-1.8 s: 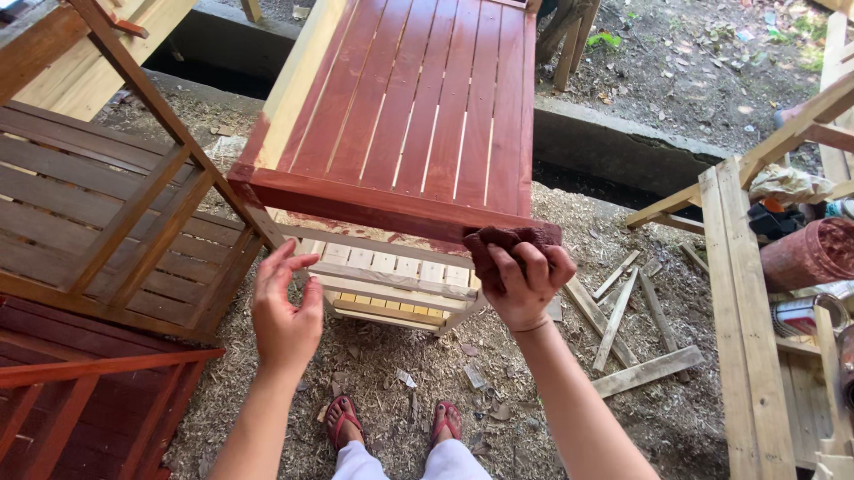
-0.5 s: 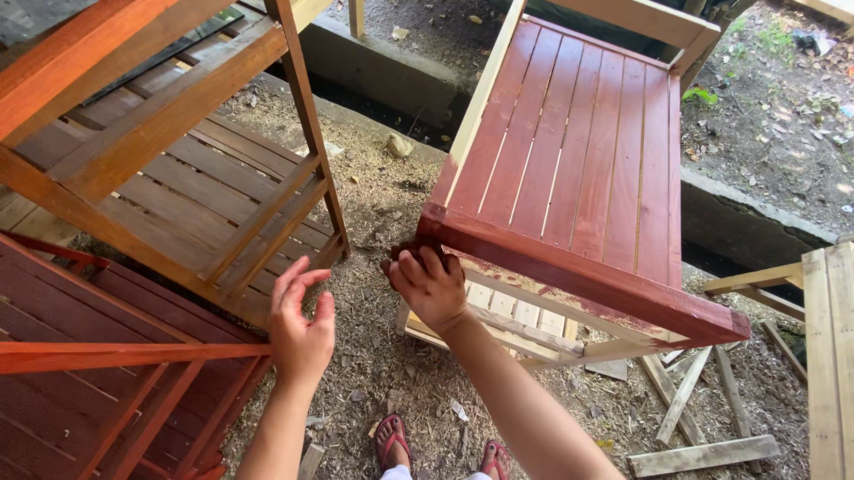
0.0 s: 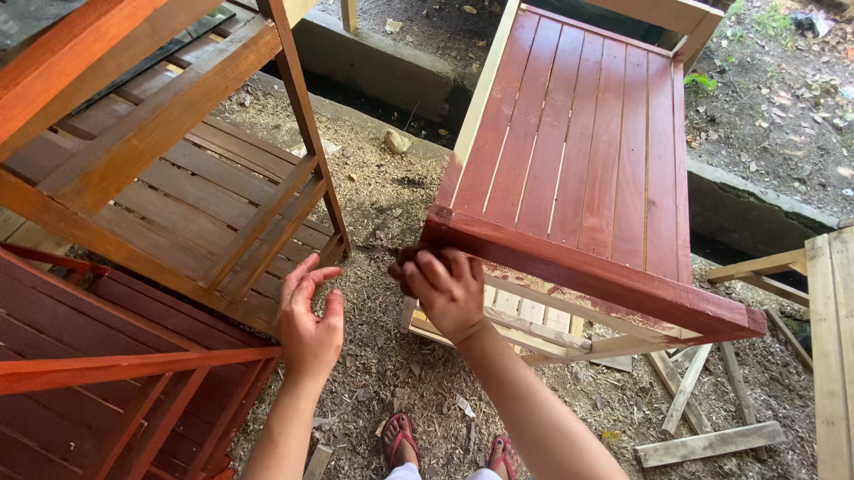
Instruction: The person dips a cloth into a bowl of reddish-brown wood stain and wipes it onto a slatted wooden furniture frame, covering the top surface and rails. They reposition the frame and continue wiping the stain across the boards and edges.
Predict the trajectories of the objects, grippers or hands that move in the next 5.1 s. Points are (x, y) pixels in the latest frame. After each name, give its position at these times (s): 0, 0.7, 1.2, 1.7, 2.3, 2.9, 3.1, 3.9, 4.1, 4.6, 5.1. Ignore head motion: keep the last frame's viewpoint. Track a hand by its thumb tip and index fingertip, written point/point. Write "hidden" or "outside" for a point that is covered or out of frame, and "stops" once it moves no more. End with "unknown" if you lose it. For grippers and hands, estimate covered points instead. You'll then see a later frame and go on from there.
reddish-brown stained cloth: (420, 260) (431, 228) (437, 270) (440, 244) (708, 349) (727, 349) (676, 325) (361, 301) (405, 312) (451, 304) (461, 318)
left hand: (336, 294)/(338, 275) (344, 292)/(343, 272) (351, 305)/(353, 287) (399, 294)/(403, 276) (481, 307)/(486, 291) (553, 352)/(559, 337) (492, 341)/(498, 323) (323, 301)/(321, 282) (379, 318)/(386, 310) (428, 317)/(419, 294) (443, 307)/(447, 290)
right hand: (396, 273)/(405, 263) (400, 242)/(408, 234) (405, 288)/(400, 280) (425, 267)/(419, 263) (696, 363)/(698, 356) (753, 330)/(762, 352) (676, 315)/(696, 327) (377, 270)/(377, 262) (437, 285)/(434, 278) (498, 300)/(496, 294) (501, 304)/(481, 308)

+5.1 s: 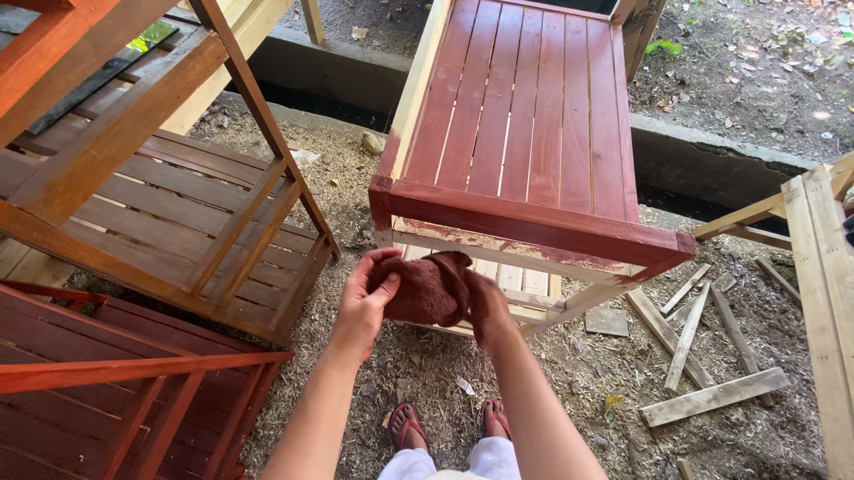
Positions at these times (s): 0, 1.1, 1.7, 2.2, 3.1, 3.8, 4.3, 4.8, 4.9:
reddish-brown stained cloth: (423, 288) (424, 295) (451, 285) (438, 289) (410, 238) (526, 262) (457, 263) (540, 278) (468, 264)
left hand: (398, 277)/(401, 261) (386, 267)/(393, 258) (395, 268)/(399, 264) (405, 263)/(429, 266) (347, 284)/(356, 277) (373, 262)/(377, 254) (424, 257)/(428, 249) (434, 277)/(441, 271) (416, 277)/(421, 271)
right hand: (464, 273)/(447, 279) (466, 261)/(453, 270) (471, 274)/(474, 263) (423, 310)/(449, 255) (410, 247)/(410, 222) (504, 287)/(529, 252) (472, 282)/(466, 270) (527, 298)/(542, 262) (466, 289)/(468, 247)

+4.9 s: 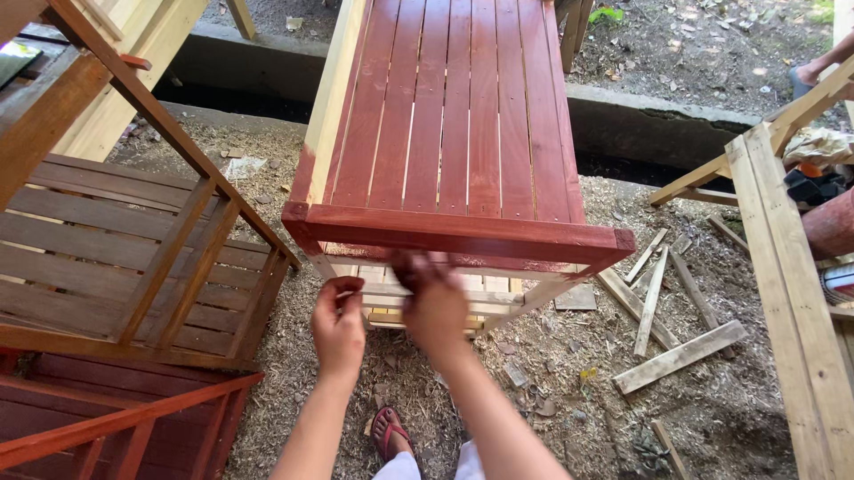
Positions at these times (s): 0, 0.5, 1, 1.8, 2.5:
reddish-brown stained cloth: (414, 271) (516, 290) (477, 306) (435, 312) (481, 304)
left hand: (357, 295)/(362, 287) (432, 290)/(429, 279) (455, 292)/(449, 273) (400, 288)/(412, 307) (474, 306)/(479, 266)
right hand: (415, 297)/(412, 254) (523, 301)/(528, 266) (487, 323)/(488, 278) (439, 309)/(448, 274) (494, 305)/(497, 279)

